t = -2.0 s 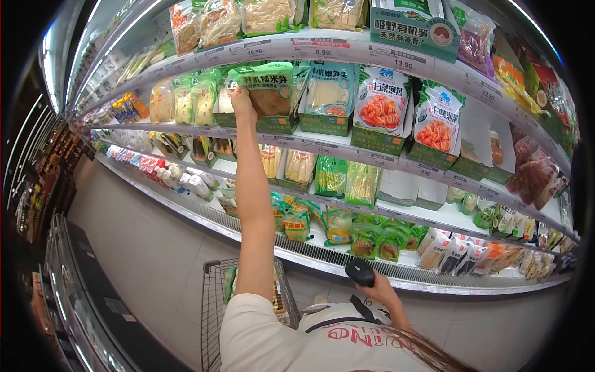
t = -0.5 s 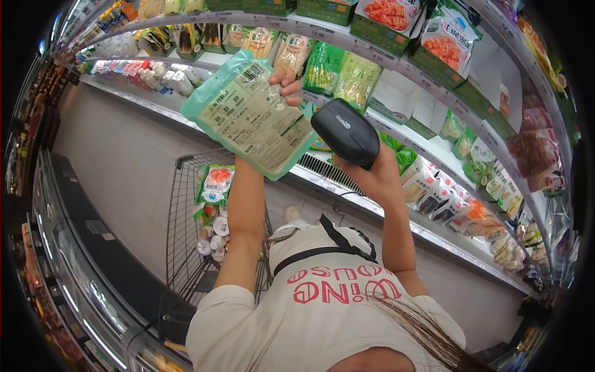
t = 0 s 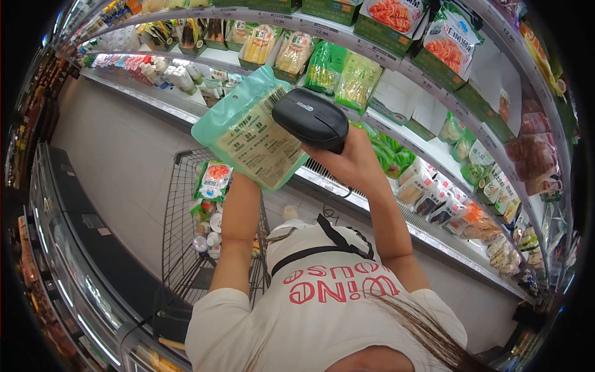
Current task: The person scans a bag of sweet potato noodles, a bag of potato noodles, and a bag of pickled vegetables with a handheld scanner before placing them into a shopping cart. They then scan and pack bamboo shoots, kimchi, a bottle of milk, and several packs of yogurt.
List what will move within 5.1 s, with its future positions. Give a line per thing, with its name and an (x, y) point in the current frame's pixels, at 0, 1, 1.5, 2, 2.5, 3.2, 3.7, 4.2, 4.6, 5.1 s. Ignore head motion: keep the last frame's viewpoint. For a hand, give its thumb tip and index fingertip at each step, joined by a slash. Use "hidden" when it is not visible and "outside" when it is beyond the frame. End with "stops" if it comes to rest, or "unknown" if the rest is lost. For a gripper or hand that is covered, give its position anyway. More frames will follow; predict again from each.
black handheld barcode scanner: (311, 119) (320, 178) (322, 188) (300, 180) (258, 162) (216, 117) (202, 110) (202, 102) (212, 102) (219, 100)
wire shopping cart: (206, 232) (206, 232) (209, 230) (184, 219) (153, 201) (126, 154) (120, 131) (104, 83) stops
teal bag of brown bamboo shoots: (251, 128) (213, 186) (116, 93) stops
left hand: (270, 92)/(281, 102) (229, 192)/(234, 195) (261, 223)/(252, 214) (237, 208)/(227, 196) (205, 190)/(198, 180) (167, 158)/(164, 155) (154, 146)/(151, 143) (160, 92)/(162, 87) outside outside
right hand: (308, 148)/(310, 124) (322, 193)/(325, 179) (326, 204)/(329, 191) (302, 193)/(310, 183) (262, 170)/(267, 161) (217, 125)/(223, 118) (201, 118)/(209, 111) (197, 111)/(207, 107) (203, 110)/(217, 106) (209, 108)/(224, 105)

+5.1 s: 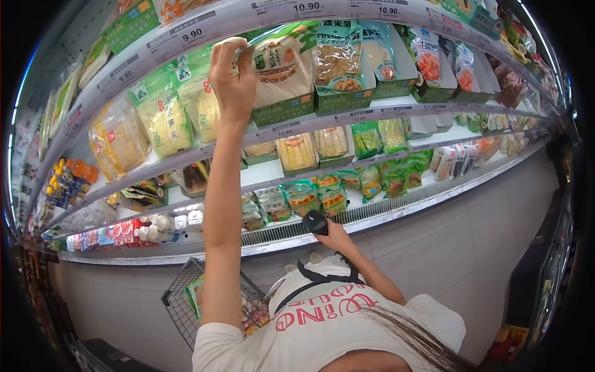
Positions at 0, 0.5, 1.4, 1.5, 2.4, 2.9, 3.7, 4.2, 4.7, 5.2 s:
black handheld barcode scanner: (315, 223) (314, 220) (248, 226) (246, 230) (257, 252) (257, 251) (278, 241) (278, 236) (242, 237) (239, 236)
green-topped bag of white strips: (277, 65) (305, 102) (184, 235) (183, 241) (199, 300) stops
green bag of yellow bamboo shoot tips: (201, 97) (201, 97) (201, 97) (201, 97) (201, 97) (201, 97) (210, 99) (172, 168) (166, 234) (165, 244)
left hand: (251, 48)/(246, 44) (264, 93)/(259, 85) (178, 202)/(182, 194) (174, 215)/(177, 200) (203, 303)/(206, 298) (192, 236)/(189, 233) (189, 101)/(182, 101) (150, 148)/(154, 140) (151, 206)/(163, 198) (150, 222)/(165, 212)
right hand: (316, 237)/(322, 224) (316, 234)/(321, 220) (256, 251)/(249, 233) (252, 254)/(246, 234) (264, 264)/(265, 252) (264, 263)/(265, 250) (282, 256)/(283, 240) (283, 252)/(282, 233) (254, 259)/(246, 240) (250, 259)/(242, 241)

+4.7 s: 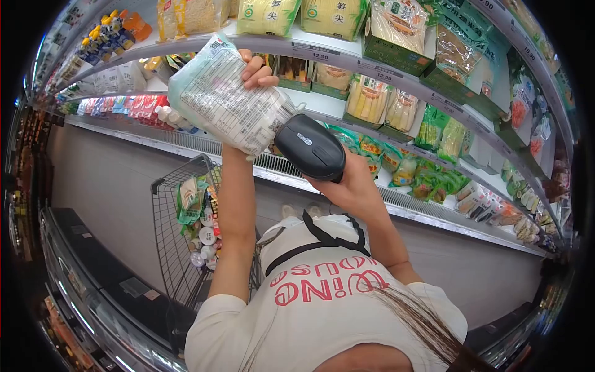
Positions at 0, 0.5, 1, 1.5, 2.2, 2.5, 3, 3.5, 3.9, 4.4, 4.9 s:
black handheld barcode scanner: (311, 147) (305, 144) (309, 169) (279, 176) (281, 178) (294, 174) (294, 172) (274, 144) (247, 166) (254, 168) (295, 177)
green bag of yellow bamboo shoot tips: (229, 97) (218, 109) (185, 166) (173, 208) (176, 196) (176, 196) (176, 196) (176, 196) (176, 196) (176, 196) hidden
clear and yellow bag of shredded food: (190, 16) (190, 16) (190, 16) (190, 16) (190, 16) (179, 4) (183, 7) (149, 105) (179, 130) (183, 145) (179, 206)
left hand: (220, 63)/(244, 59) (206, 82)/(233, 78) (177, 178)/(179, 178) (182, 205)/(185, 210) (217, 139)/(212, 137) (183, 23)/(170, 21) (172, 8)/(174, 4) (154, 79)/(158, 82) (185, 102)/(189, 103) (188, 124)/(194, 118) (181, 214)/(183, 207)
right hand: (311, 177)/(312, 152) (304, 175)/(304, 151) (309, 187)/(312, 175) (283, 191)/(287, 178) (284, 193)/(290, 179) (295, 192)/(301, 177) (295, 189)/(302, 175) (273, 171)/(275, 152) (255, 193)/(249, 165) (258, 194)/(256, 175) (297, 195)/(299, 183)

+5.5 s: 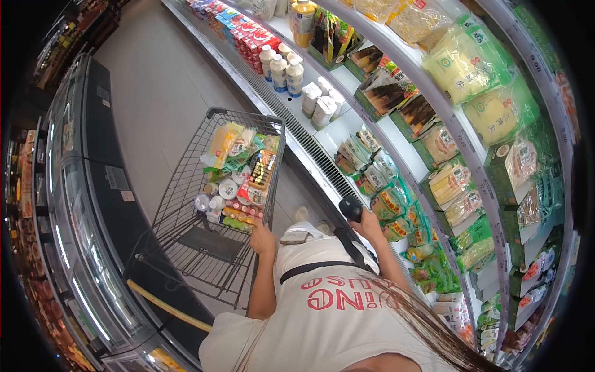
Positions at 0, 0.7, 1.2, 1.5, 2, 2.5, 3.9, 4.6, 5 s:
black handheld barcode scanner: (351, 208) (309, 184) (260, 146) (238, 122) (213, 71) (210, 60) (208, 39) (205, 16) (194, 2)
wire shopping cart: (218, 200) (193, 172) (161, 141) (154, 125) (145, 101) (141, 86) (153, 53) (149, 49) (149, 49)
left hand: (269, 224)/(259, 220) (235, 192)/(229, 193) (197, 151)/(193, 155) (182, 130)/(178, 135) (167, 104)/(163, 110) (162, 82)/(158, 84) (175, 42)/(172, 37) outside outside
right hand: (351, 221)/(357, 211) (311, 197)/(318, 190) (262, 156)/(269, 148) (241, 131)/(248, 123) (213, 77)/(220, 72) (208, 64)/(216, 61) (202, 44)/(211, 42) (199, 20)/(208, 17) (188, 6)/(196, 3)

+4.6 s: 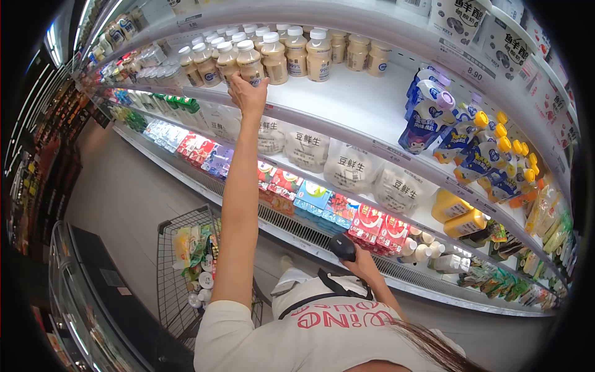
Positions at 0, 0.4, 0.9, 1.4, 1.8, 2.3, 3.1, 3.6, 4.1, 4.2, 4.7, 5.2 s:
black handheld barcode scanner: (342, 247) (281, 212) (271, 206) (265, 170) (261, 170) (262, 178) (254, 185) (245, 196) (251, 215) (250, 224) (249, 237) (253, 234)
beige yogurt drink bottle with white cap: (250, 65) (248, 64) (247, 67) (215, 117) (219, 139) (217, 147) (220, 153) (226, 161) (197, 209) (190, 230) (205, 230) (202, 242)
left hand: (264, 81)/(236, 75) (263, 79)/(237, 69) (263, 82)/(235, 69) (197, 120)/(224, 109) (204, 142)/(229, 134) (209, 149)/(222, 139) (219, 152)/(226, 144) (235, 165)/(235, 156) (198, 209)/(196, 203) (191, 228)/(188, 226) (200, 229)/(206, 238) (203, 239)/(205, 248)
right hand: (341, 261)/(347, 246) (281, 228)/(289, 213) (270, 220)/(278, 206) (259, 193)/(267, 169) (255, 192)/(260, 170) (256, 200)/(260, 182) (254, 208)/(257, 187) (256, 215)/(256, 194) (257, 229)/(256, 214) (259, 237)/(258, 223) (254, 247)/(256, 236) (257, 244)/(260, 232)

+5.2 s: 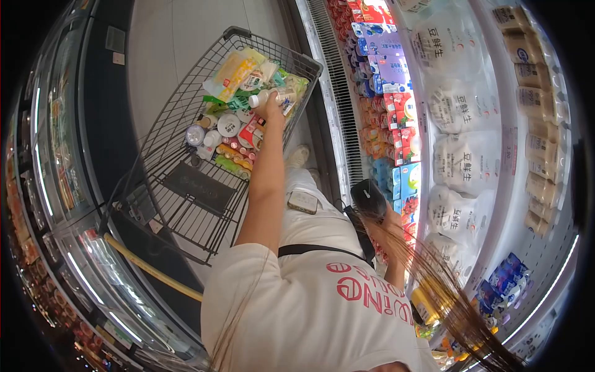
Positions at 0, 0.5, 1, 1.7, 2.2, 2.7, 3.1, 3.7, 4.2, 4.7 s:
black handheld barcode scanner: (368, 199) (373, 198) (363, 204) (356, 214) (351, 210) (365, 211) (369, 206) (356, 179) (317, 92) (296, 26)
wire shopping cart: (216, 144) (216, 144) (216, 144) (216, 144) (216, 144) (216, 144) (216, 144) (219, 141) (192, 86) (180, 40)
beige yogurt drink bottle with white cap: (273, 98) (237, 143) (244, 161) (249, 159) (243, 161) (286, 88) (301, 74) stops
left hand: (274, 91)/(263, 98) (233, 133)/(218, 137) (245, 152)/(227, 153) (255, 155)/(233, 151) (248, 150)/(227, 153) (286, 80)/(266, 87) (296, 127)/(280, 119) (274, 159)/(271, 148) (249, 112)/(247, 102) (234, 59)/(231, 53)
right hand: (365, 216)/(375, 205) (368, 217)/(377, 207) (361, 222)/(371, 209) (356, 229)/(365, 216) (352, 228)/(359, 214) (363, 230)/(372, 215) (366, 228)/(376, 215) (352, 200)/(364, 187) (319, 110)/(331, 99) (296, 38)/(309, 33)

